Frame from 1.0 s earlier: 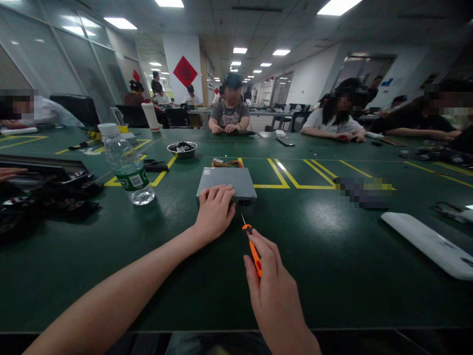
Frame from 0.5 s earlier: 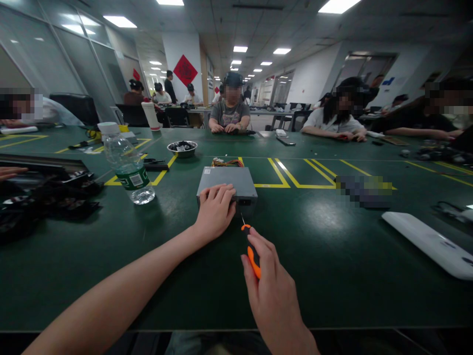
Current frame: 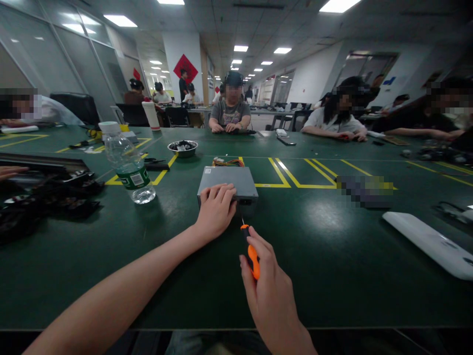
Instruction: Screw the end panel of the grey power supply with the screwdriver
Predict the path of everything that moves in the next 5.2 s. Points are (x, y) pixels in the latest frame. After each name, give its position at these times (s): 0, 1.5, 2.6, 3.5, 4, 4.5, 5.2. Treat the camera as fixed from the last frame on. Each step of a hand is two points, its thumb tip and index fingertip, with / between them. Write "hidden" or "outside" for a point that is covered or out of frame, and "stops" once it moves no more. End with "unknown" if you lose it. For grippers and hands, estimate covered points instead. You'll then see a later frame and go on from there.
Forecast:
orange and black screwdriver: (250, 244) (276, 241) (275, 239) (268, 240) stops
left hand: (234, 202)/(237, 192) (243, 221)/(250, 204) (241, 226)/(250, 204) stops
right hand: (246, 257)/(245, 238) (278, 258)/(277, 243) (273, 256)/(271, 242) (272, 261)/(267, 242) (271, 261)/(268, 240) stops

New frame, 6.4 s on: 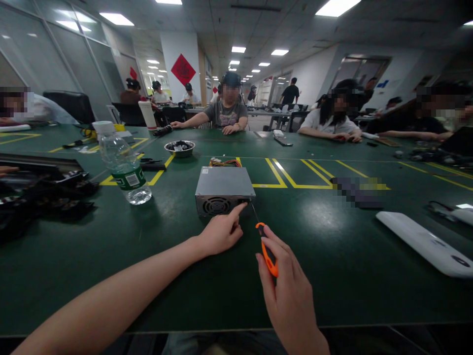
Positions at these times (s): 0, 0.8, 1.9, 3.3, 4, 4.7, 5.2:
orange and black screwdriver: (265, 238) (272, 237) (265, 239) (272, 238) (275, 237) stops
right hand: (263, 256)/(261, 239) (273, 252)/(274, 236) (265, 257)/(262, 237) (268, 254)/(268, 238) (276, 252)/(279, 236) (279, 252)/(280, 239) (281, 251)/(282, 239)

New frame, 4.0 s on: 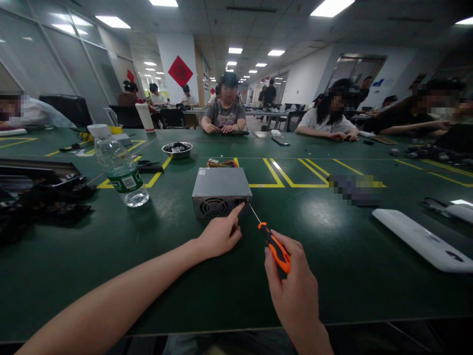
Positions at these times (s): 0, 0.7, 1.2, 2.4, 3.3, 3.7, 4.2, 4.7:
orange and black screwdriver: (270, 237) (272, 237) (273, 237) (269, 244) (259, 241) (254, 241) stops
left hand: (238, 231)/(245, 203) (242, 228)/(250, 207) (242, 228)/(249, 204) (228, 208)/(233, 189) (228, 210)/(231, 191) stops
right hand: (271, 252)/(274, 235) (274, 251)/(276, 239) (276, 250)/(278, 238) (276, 259)/(275, 246) (263, 256)/(262, 242) (258, 257)/(256, 241) (257, 252)/(254, 239) (255, 255)/(253, 243)

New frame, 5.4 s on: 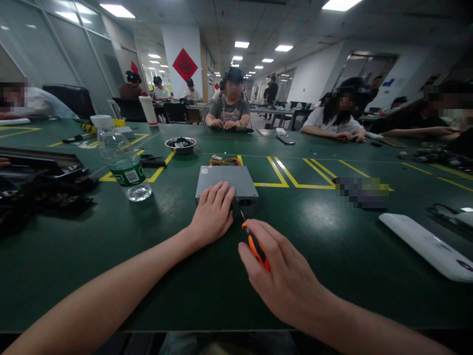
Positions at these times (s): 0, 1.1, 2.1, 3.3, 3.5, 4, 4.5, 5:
orange and black screwdriver: (251, 239) (247, 241) (256, 235) (258, 237) (264, 234) (259, 237) stops
right hand: (251, 257)/(241, 246) (245, 264)/(237, 260) (255, 248)/(247, 229) (254, 251)/(249, 251) (258, 248)/(255, 250) (255, 248)/(250, 253) (253, 252)/(248, 255) (255, 247)/(250, 250)

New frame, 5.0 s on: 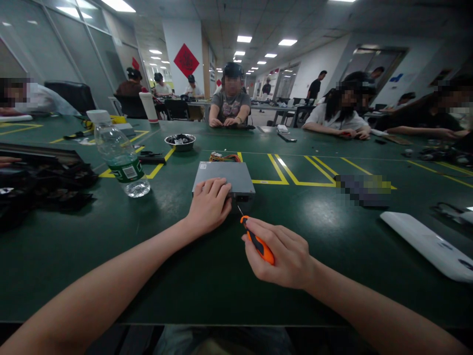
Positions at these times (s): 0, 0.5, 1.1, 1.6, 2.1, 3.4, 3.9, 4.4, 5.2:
orange and black screwdriver: (252, 233) (256, 230) (249, 236) (249, 236) (252, 234) hidden (336, 192) (322, 202) (271, 236)
right hand: (250, 243)/(244, 246) (250, 245)/(247, 243) (244, 255)/(239, 255) (243, 253)/(238, 252) (245, 250)/(236, 246) unknown

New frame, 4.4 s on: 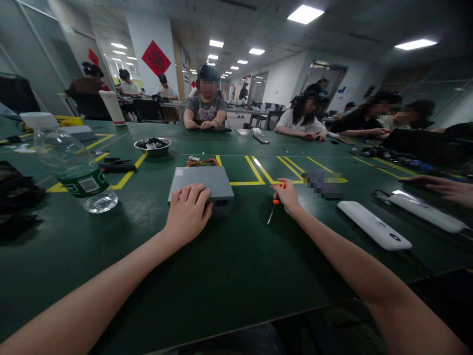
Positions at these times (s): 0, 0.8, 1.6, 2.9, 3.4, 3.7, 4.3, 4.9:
orange and black screwdriver: (293, 198) (249, 238) (249, 233) (254, 232) (252, 231) (251, 232) (248, 234) (243, 241)
left hand: (210, 203)/(210, 193) (209, 204)/(211, 193) (210, 204)/(211, 193) (214, 221)/(227, 207) (215, 221)/(229, 205) (215, 220)/(229, 205) (214, 221)/(229, 205) (215, 219)/(223, 205)

